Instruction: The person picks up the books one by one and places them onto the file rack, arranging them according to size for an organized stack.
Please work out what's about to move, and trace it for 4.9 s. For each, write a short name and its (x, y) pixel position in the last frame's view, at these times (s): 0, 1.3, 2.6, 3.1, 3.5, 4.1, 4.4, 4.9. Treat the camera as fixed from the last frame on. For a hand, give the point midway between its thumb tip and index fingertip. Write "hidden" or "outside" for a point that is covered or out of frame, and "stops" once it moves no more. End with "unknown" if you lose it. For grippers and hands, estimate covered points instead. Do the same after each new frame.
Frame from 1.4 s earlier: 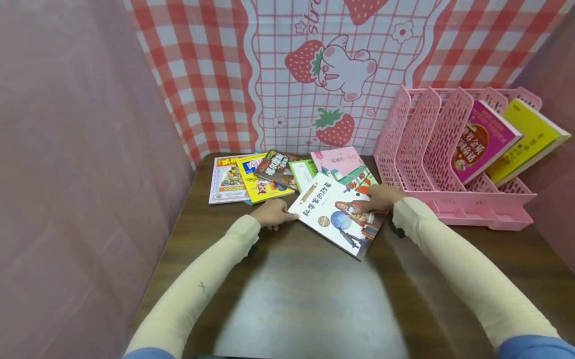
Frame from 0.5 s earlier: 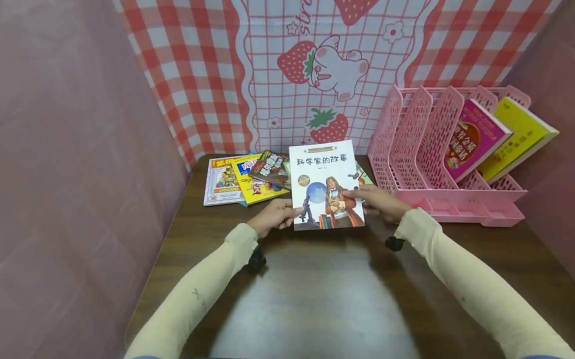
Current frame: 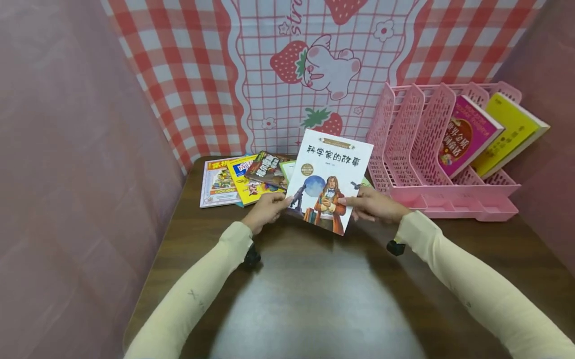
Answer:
white book with scientist illustration: (329, 181) (384, 140) (445, 135) (463, 133) (471, 139) (473, 140) (489, 137) (519, 136)
left hand: (298, 202) (321, 208) (367, 211) (384, 204) (394, 199) (400, 192) stops
right hand: (357, 209) (388, 183) (438, 175) (454, 176) (462, 182) (467, 183) (480, 179) (505, 179)

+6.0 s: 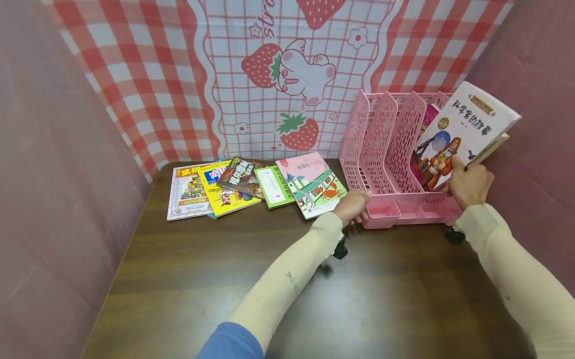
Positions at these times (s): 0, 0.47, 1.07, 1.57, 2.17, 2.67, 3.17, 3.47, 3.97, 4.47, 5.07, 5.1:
white book with scientist illustration: (462, 137) (446, 141) (440, 143) (434, 144) stops
left hand: (376, 196) (375, 195) (376, 196) (345, 200) (307, 192) (291, 191) (266, 194) (253, 195) (248, 197) (252, 201) (260, 205) (260, 205)
right hand: (461, 164) (443, 167) unknown

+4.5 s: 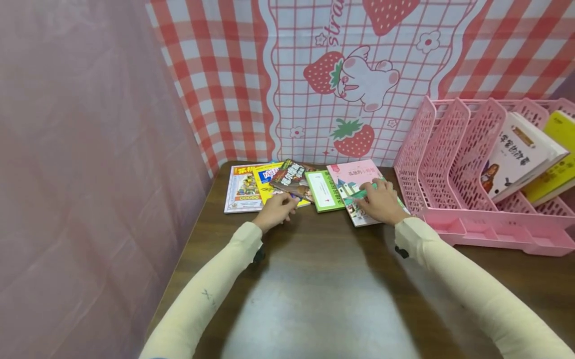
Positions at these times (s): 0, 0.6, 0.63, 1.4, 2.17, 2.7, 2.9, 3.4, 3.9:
pink book with crab illustration: (365, 190) (365, 193) (366, 193) (356, 197) (339, 188) (349, 185) (355, 181) (382, 167) (417, 159)
left hand: (303, 203) (310, 207) (310, 208) (327, 216) (323, 198) (327, 202) (329, 208) (338, 211) (368, 216)
right hand: (363, 194) (382, 198) (383, 199) (377, 202) (376, 205) (367, 201) (371, 198) (389, 192) (419, 186)

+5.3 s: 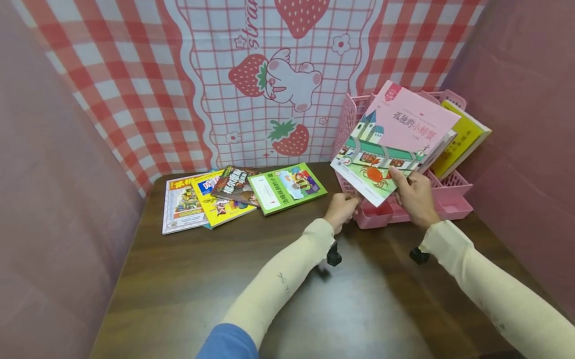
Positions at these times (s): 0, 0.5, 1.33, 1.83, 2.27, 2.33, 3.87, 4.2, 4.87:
pink book with crab illustration: (395, 142) (406, 138) (468, 127) (504, 127) (523, 126) (526, 124) hidden hidden (456, 134)
right hand: (393, 172) (405, 167) (457, 160) (489, 159) (512, 160) (514, 160) unknown

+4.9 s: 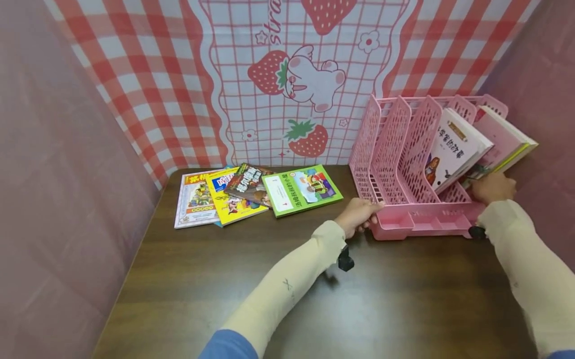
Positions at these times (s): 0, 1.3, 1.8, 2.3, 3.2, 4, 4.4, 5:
green book with cartoon cover: (302, 189) (302, 189) (302, 189) (302, 189) (301, 188) (289, 198) stops
left hand: (384, 210) (296, 193) (281, 194) (262, 198) (236, 206) (254, 211) (263, 195) (286, 201)
right hand: (481, 181) (439, 177) (386, 180) (353, 185) (325, 200) (315, 215) (315, 217) (323, 215)

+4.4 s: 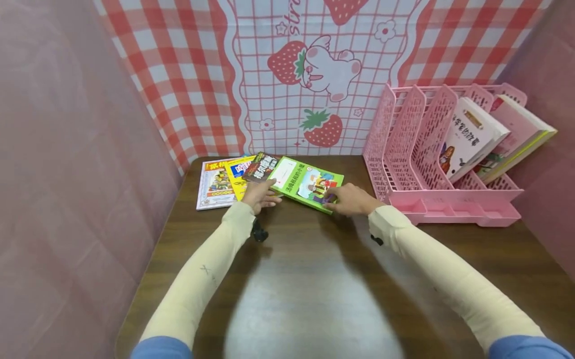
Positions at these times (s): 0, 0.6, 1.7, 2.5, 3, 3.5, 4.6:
green book with cartoon cover: (305, 184) (305, 183) (296, 190) (315, 188) (322, 186) (371, 157) (452, 137)
left hand: (279, 182) (301, 188) (291, 185) (301, 185) (306, 193) (320, 202) (391, 201)
right hand: (329, 203) (337, 202) (346, 202) (346, 211) (352, 214) (373, 182) (430, 172)

